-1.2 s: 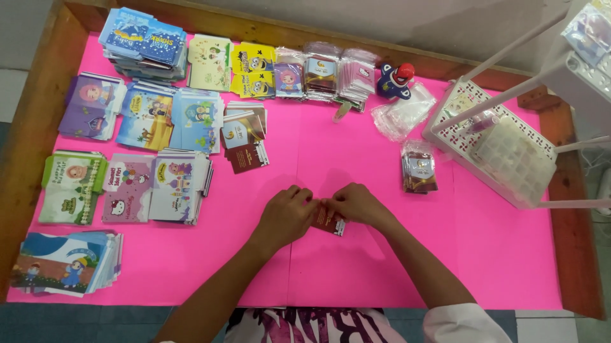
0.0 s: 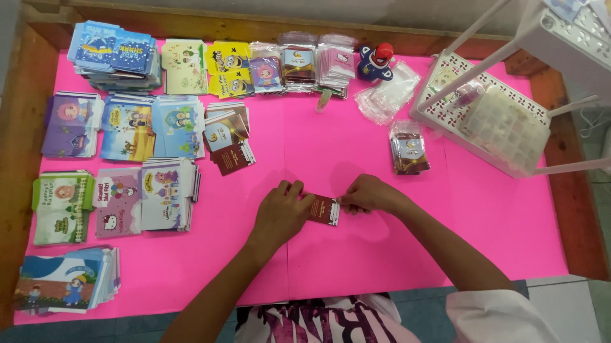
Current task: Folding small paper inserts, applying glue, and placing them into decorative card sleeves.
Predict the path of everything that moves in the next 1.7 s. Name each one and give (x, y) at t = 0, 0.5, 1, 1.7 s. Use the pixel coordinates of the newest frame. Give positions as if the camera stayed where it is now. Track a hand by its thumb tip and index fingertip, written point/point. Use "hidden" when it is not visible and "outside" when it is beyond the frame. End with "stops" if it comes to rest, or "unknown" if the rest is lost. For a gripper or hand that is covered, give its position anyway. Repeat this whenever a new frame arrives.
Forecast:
right hand: (339, 201)/(347, 211) (340, 195)/(348, 204) (316, 196)/(324, 205) (334, 196)/(340, 206)

